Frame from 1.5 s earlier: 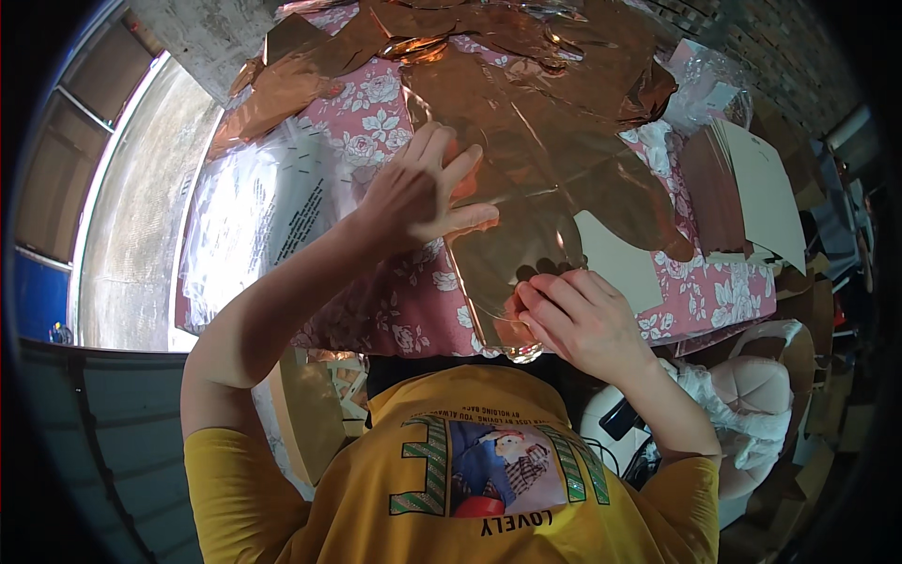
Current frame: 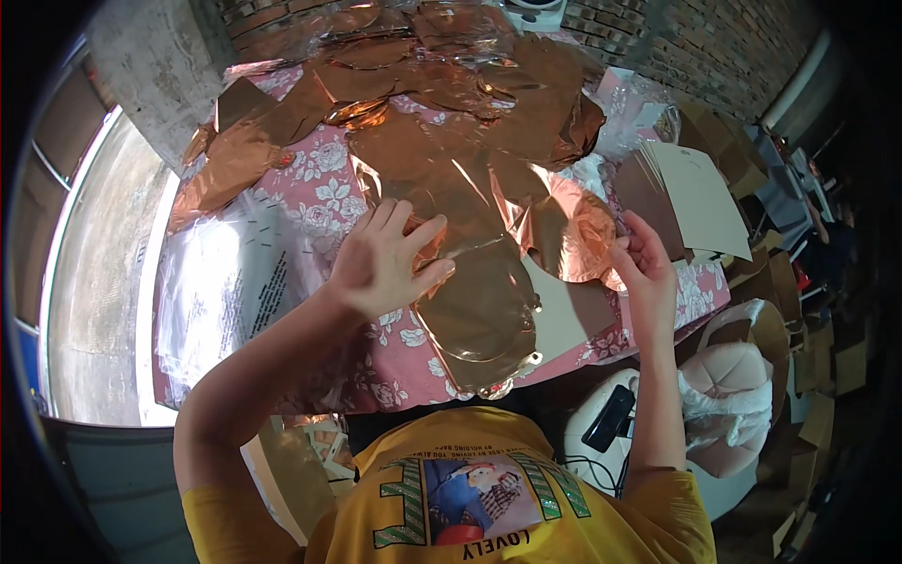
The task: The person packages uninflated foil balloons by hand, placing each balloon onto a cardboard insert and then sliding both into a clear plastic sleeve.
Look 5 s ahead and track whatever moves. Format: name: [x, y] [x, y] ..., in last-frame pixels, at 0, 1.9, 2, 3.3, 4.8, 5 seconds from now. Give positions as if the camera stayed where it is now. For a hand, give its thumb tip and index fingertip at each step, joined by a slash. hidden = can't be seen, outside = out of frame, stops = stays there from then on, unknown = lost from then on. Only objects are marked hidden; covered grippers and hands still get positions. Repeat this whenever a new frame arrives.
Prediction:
copper-gold foil balloon: [472, 240] [439, 238] [438, 238] [446, 246] [476, 317] [476, 317]
beige cardboard insert: [564, 313] [564, 313] [564, 313] [564, 313] [426, 218] [418, 221]
left hand: [446, 266]/[438, 223] [413, 248]/[414, 219] [413, 246]/[415, 218] [429, 244]/[422, 209] [400, 255]/[410, 228] [417, 269]/[416, 228]
right hand: [614, 248]/[624, 215] [422, 182]/[420, 139] unknown

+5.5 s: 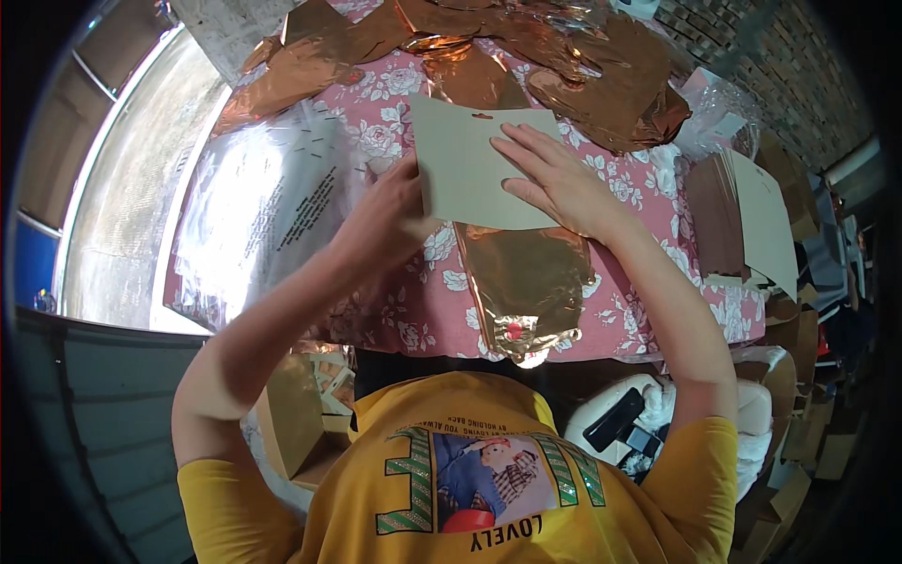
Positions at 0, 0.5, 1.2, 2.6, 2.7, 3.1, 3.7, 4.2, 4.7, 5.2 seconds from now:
copper-gold foil balloon: [521, 275] [521, 275] [535, 274] [523, 275] [524, 273] [511, 274] [521, 270] [511, 263] [506, 170] [505, 167]
beige cardboard insert: [490, 166] [485, 172] [485, 173] [492, 173] [492, 171] [496, 169] [494, 168] [496, 165] [426, 138] [426, 139]
left hand: [445, 225]/[462, 189] [452, 287]/[503, 254] [462, 283]/[502, 254] [452, 306]/[488, 272] [449, 297]/[487, 258] [429, 261]/[434, 218] [444, 272]/[466, 247] [444, 249]/[464, 221] [447, 210]/[439, 205] [450, 214]/[455, 191]
right hand: [509, 188]/[500, 141] [507, 189]/[500, 142] [505, 191]/[500, 146] [505, 192]/[499, 142] [504, 192]/[499, 144] [508, 191]/[501, 144] [505, 190]/[499, 140] [505, 190]/[499, 143] [528, 184]/[524, 121] [578, 120]/[562, 93]

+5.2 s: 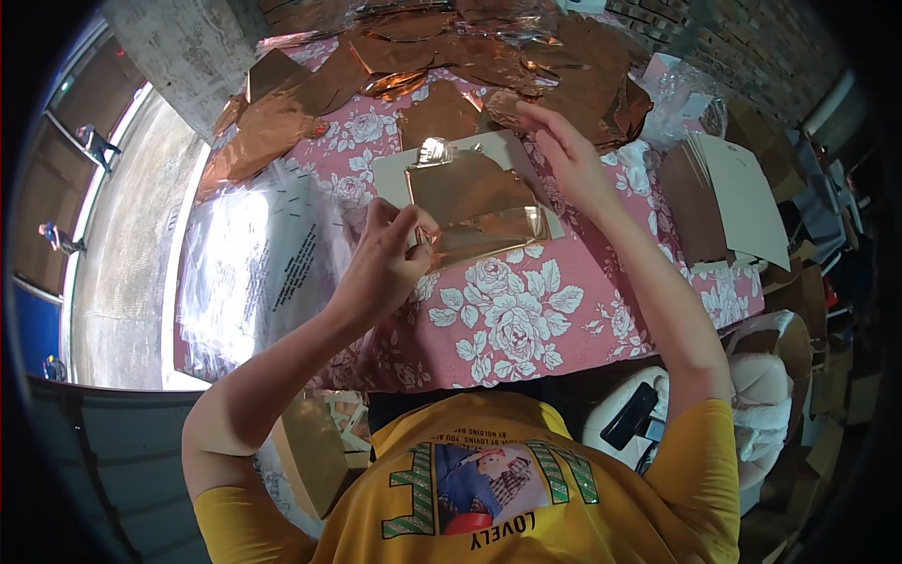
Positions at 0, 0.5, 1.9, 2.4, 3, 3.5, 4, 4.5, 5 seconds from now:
copper-gold foil balloon: [472, 197] [458, 189] [467, 189] [466, 183] [447, 130] stops
beige cardboard insert: [392, 183] [392, 183] [469, 190] [562, 63] [456, 227] [461, 222] stops
left hand: [427, 252]/[427, 230] [415, 265]/[424, 239] [485, 320]/[465, 251] [490, 318]/[465, 250] [490, 322]/[460, 273] [491, 321]/[466, 268] [484, 324]/[461, 268] [472, 337]/[446, 285] [390, 165]/[382, 177]

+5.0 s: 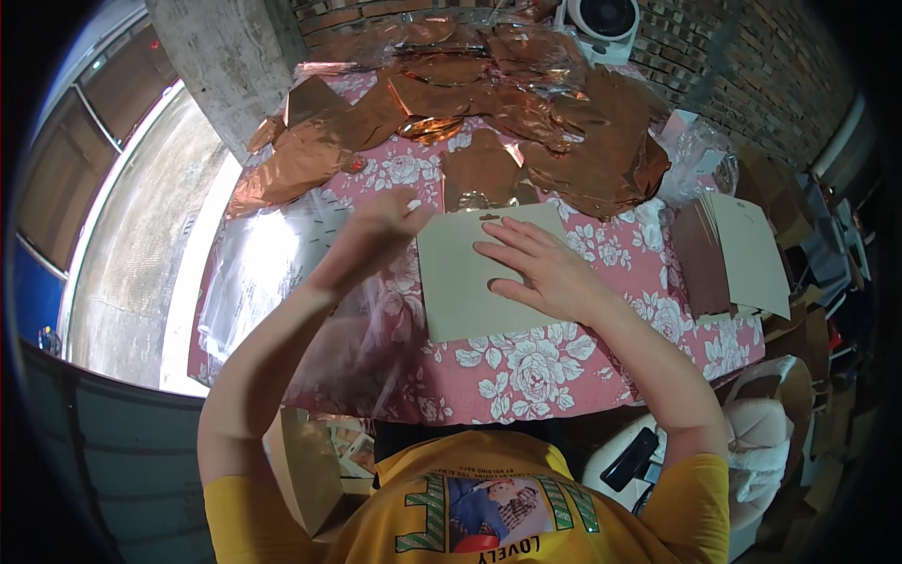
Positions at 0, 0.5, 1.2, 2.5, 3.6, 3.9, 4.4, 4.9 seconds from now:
copper-gold foil balloon: [483, 176] [487, 166] [487, 163] [515, 252] [509, 255] [497, 257] [514, 262] [524, 258]
beige cardboard insert: [493, 272] [495, 270] [494, 274] [486, 305] [480, 317] [480, 317] [480, 317] [507, 292]
left hand: [428, 209]/[417, 218] [465, 169]/[474, 175] [469, 199]/[468, 205] [470, 234]/[487, 215] [494, 250]/[485, 224] [455, 196]/[452, 194] [499, 263]/[508, 226] [500, 261]/[508, 225]
right hand: [497, 288]/[484, 247] [495, 290]/[485, 249] [495, 291]/[485, 251] [517, 299]/[507, 273] [509, 271]/[528, 217] [509, 268]/[528, 217] [515, 269]/[533, 221] [569, 267]/[580, 231]

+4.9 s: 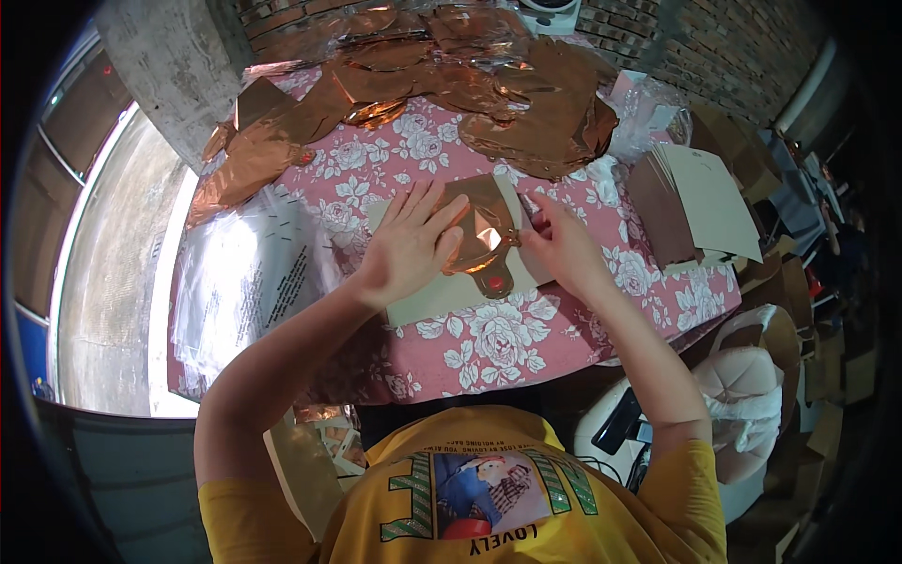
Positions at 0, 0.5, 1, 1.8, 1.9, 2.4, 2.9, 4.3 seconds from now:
copper-gold foil balloon: [475, 226] [467, 226] [465, 230] [468, 227] [468, 228] [463, 231] [455, 233] [559, 286]
beige cardboard insert: [462, 261] [581, 284] [587, 286] [587, 286] [587, 286] [587, 286] [587, 286] [496, 281]
left hand: [453, 232]/[458, 196] [452, 231]/[459, 194] [452, 233]/[460, 203] [463, 242]/[455, 208] [464, 243]/[456, 208] [455, 206]/[447, 187] [439, 196]/[432, 187] [479, 361]/[476, 296]
right hand: [525, 232]/[532, 195] [643, 301]/[641, 266] [525, 279]/[506, 241] [481, 259]/[498, 242] [480, 257]/[496, 236] [473, 305]/[478, 252] [459, 289]/[466, 248] [593, 314]/[589, 313]

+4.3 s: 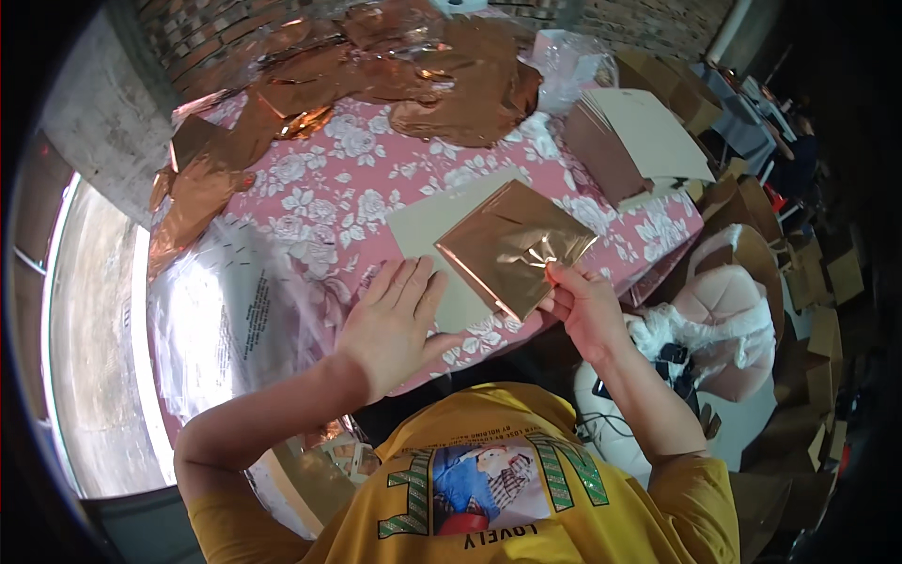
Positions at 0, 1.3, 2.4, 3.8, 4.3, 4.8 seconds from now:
copper-gold foil balloon: [514, 247] [483, 239] [554, 214] [477, 233] [473, 236] [469, 238]
beige cardboard insert: [451, 254] [443, 247] [443, 247] [443, 247] [443, 247] [460, 233]
left hand: [456, 338]/[436, 276] [529, 160]/[537, 156] [461, 195]/[461, 194] [499, 293]/[494, 224] unknown
right hand: [555, 264]/[550, 265] [518, 258]/[516, 265] [591, 241]/[586, 238] [509, 260]/[503, 263] [539, 259]/[523, 277] [494, 250]/[492, 192]

